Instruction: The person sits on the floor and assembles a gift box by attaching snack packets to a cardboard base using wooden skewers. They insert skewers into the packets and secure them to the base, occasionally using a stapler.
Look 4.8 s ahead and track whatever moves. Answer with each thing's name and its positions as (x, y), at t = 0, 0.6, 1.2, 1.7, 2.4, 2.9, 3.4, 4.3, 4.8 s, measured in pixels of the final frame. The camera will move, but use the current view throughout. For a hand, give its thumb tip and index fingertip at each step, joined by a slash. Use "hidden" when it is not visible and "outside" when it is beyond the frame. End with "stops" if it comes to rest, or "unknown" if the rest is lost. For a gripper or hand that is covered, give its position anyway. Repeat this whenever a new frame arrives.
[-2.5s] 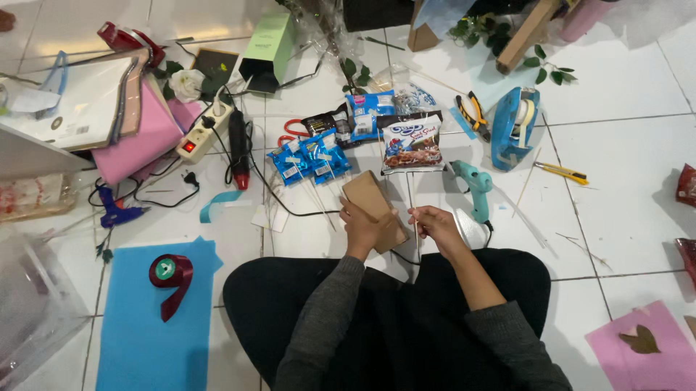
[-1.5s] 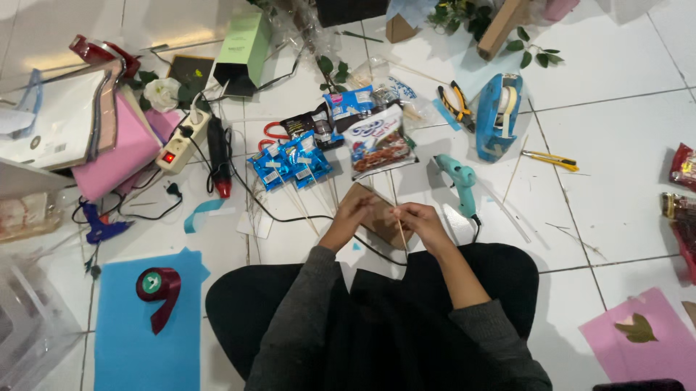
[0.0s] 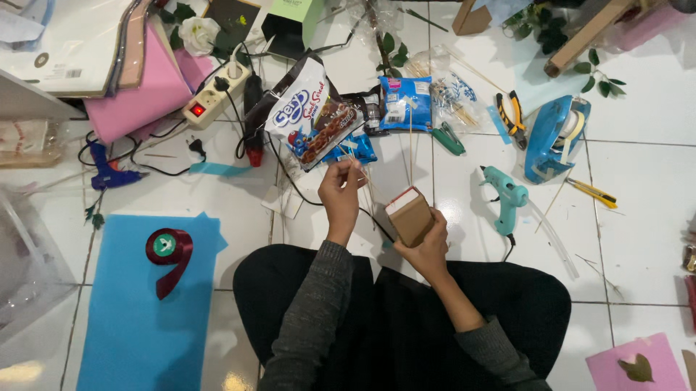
Gery snack packet on a skewer: (310, 114) (317, 113) (316, 114) (322, 126) (325, 141) (334, 147) (330, 156) (337, 173) (348, 185)
left hand: (356, 164)/(354, 164) (362, 163)/(361, 165) (359, 165)/(359, 166) (363, 174)/(363, 174) (367, 184)/(368, 183) (366, 181)/(364, 178) (366, 185)/(363, 186) (371, 201)/(369, 202) (342, 174)/(318, 155)
right hand: (400, 243)/(433, 210) (400, 241)/(432, 208) (398, 238)/(428, 208) (397, 237)/(424, 207) (394, 238)/(421, 207) (393, 239)/(422, 208) (392, 239)/(418, 209) (391, 238)/(410, 210) (393, 240)/(418, 212)

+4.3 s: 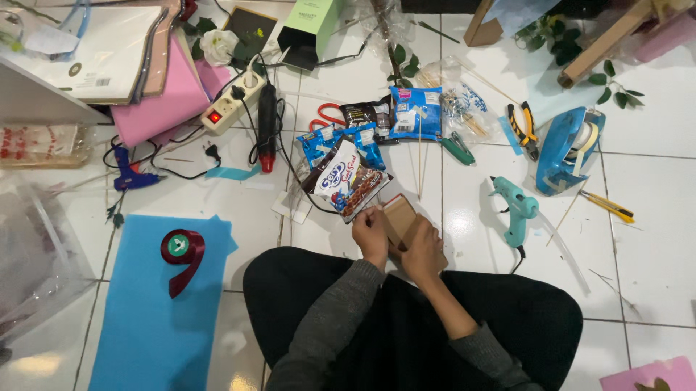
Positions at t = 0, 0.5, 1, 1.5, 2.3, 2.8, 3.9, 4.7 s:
Gery snack packet on a skewer: (347, 179) (357, 191) (357, 195) (356, 200) (368, 205) (367, 207) (346, 198) (391, 161)
Gery snack packet on a skewer: (367, 117) (367, 117) (367, 117) (367, 117) (367, 117) (367, 117) (391, 63) (475, 102)
blue Pillows snack packet on a skewer: (362, 142) (362, 142) (362, 142) (362, 142) (362, 142) (362, 142) (381, 113) (367, 118)
left hand: (380, 208)/(377, 209) (351, 180)/(329, 161) (360, 200)/(353, 196) (358, 200)/(351, 198) (370, 206)/(363, 203) (381, 192)/(366, 153) (413, 242)/(372, 220) (415, 240)/(391, 205)
right hand: (399, 245)/(418, 218) (400, 248)/(426, 220) (404, 250)/(429, 221) (404, 249)/(430, 222) (400, 248)/(421, 217) (392, 249)/(415, 217) (406, 149)/(405, 150) (433, 173)/(431, 175)

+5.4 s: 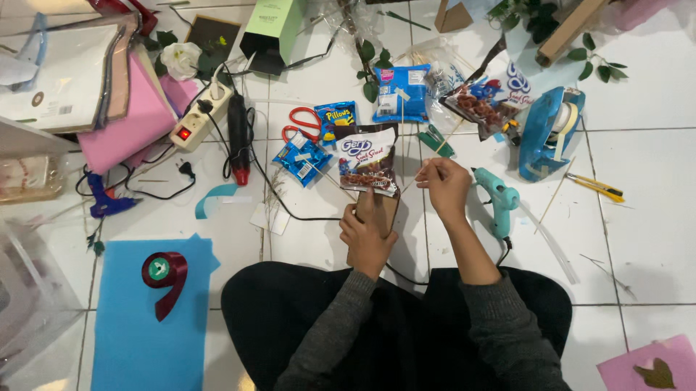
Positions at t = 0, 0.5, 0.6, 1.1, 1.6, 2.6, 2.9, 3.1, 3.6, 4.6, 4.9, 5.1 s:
brown cardboard box base: (377, 217) (393, 214) (394, 214) (394, 212) (391, 214) (383, 219) (384, 219) (383, 220) (381, 220) (377, 224) stops
Gery snack packet on a skewer: (367, 162) (371, 165) (372, 165) (379, 161) (380, 157) (378, 160) (376, 163) (374, 163) (368, 164) stops
Gery snack packet on a skewer: (489, 93) (508, 86) (511, 89) (506, 86) (505, 89) (501, 97) (487, 100) (482, 101) (453, 98) (441, 111) (438, 115) (431, 123)
left hand: (388, 236)/(363, 191) (402, 238)/(371, 194) (403, 238)/(370, 194) (405, 235)/(370, 186) (403, 237)/(380, 188) (397, 237)/(381, 192) (398, 238)/(381, 195) (398, 238)/(379, 196) (398, 239)/(374, 196) (390, 239)/(369, 199) stops
right hand: (429, 163)/(425, 164) (428, 161)/(424, 164) (428, 163)/(424, 166) (429, 161)/(425, 165) (430, 164)/(426, 168) (431, 166)/(429, 168) (425, 172)/(422, 174) (422, 173)/(419, 174) (411, 176)/(412, 177) (409, 174)/(407, 173) (407, 177)/(406, 177) (405, 181)/(403, 181)

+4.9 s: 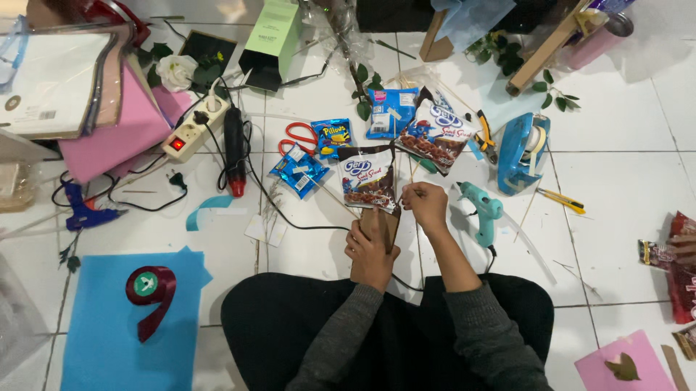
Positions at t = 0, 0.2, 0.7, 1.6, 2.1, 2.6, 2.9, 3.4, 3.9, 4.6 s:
brown cardboard box base: (377, 234) (376, 234) (375, 233) (379, 234) (376, 235) (380, 233) (383, 231) (385, 250) stops
Gery snack packet on a skewer: (367, 178) (365, 177) (363, 176) (379, 173) (364, 168) (355, 142) (338, 132) (324, 115) (340, 137) (303, 146)
Gery snack packet on a skewer: (434, 133) (426, 140) (421, 153) (439, 162) (417, 155) (417, 158) (406, 157) (401, 165) stops
left hand: (391, 248)/(374, 209) (390, 248)/(371, 209) (391, 248)/(370, 208) (383, 233)/(367, 210) (389, 245)/(357, 214) (398, 249)/(362, 219) (391, 244)/(364, 224) (387, 226)/(359, 211) (368, 205)/(365, 200) (343, 205)/(340, 204)
right hand: (406, 189)/(404, 189) (402, 193)/(400, 193) (401, 194)/(398, 194) (391, 203)/(390, 202) (378, 200)/(376, 207) (375, 176)/(374, 185) (364, 167)/(363, 181) (352, 153)/(351, 155) (355, 177)/(353, 179) (389, 187)/(417, 188)

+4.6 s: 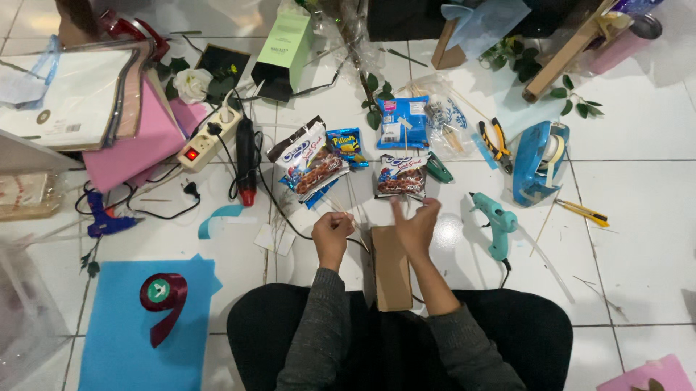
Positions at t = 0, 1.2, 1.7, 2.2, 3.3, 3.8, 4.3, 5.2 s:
brown cardboard box base: (390, 268) (397, 268) (397, 250) (402, 245) stops
Gery snack packet on a skewer: (309, 159) (298, 166) (293, 146) (311, 130) (314, 134) (320, 138) (323, 148) (335, 157)
Gery snack packet on a skewer: (401, 176) (391, 173) (396, 166) (422, 167) (424, 169) (423, 168) (421, 164) (414, 162)
left hand: (349, 218)/(346, 216) (349, 213)/(347, 214) (346, 199)/(345, 199) (367, 196)/(364, 196) (369, 201)/(366, 203) (370, 202)/(367, 205) (373, 207)/(370, 211) (374, 204)/(372, 204)
right hand: (395, 200)/(425, 201) (385, 225)/(391, 200) (383, 259)/(408, 219) stops

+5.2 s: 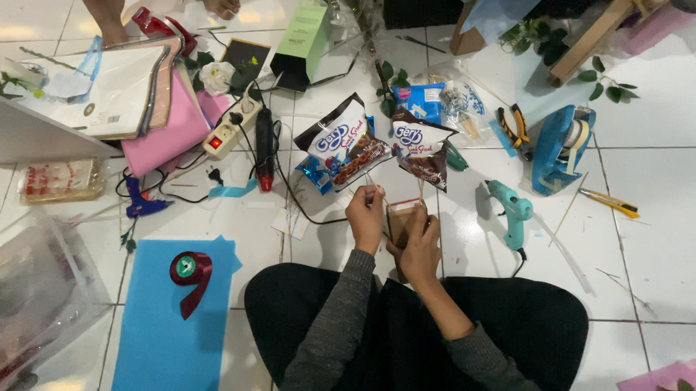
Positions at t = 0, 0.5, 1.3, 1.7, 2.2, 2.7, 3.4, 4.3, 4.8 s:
Gery snack packet on a skewer: (344, 143) (359, 155) (356, 160) (341, 129) (329, 113) (340, 117) (343, 135) (359, 163) (364, 167)
Gery snack packet on a skewer: (421, 148) (424, 149) (416, 155) stops
left hand: (380, 189)/(379, 189) (393, 200)/(390, 199) (378, 195)/(379, 197) (369, 171)/(371, 175) (358, 159)/(358, 160) (364, 163)/(363, 164) (368, 179)/(368, 180) (380, 203)/(381, 204) (380, 204)/(380, 203)
right hand: (388, 243)/(420, 205) (389, 241)/(423, 205) (382, 246)/(416, 212) stops

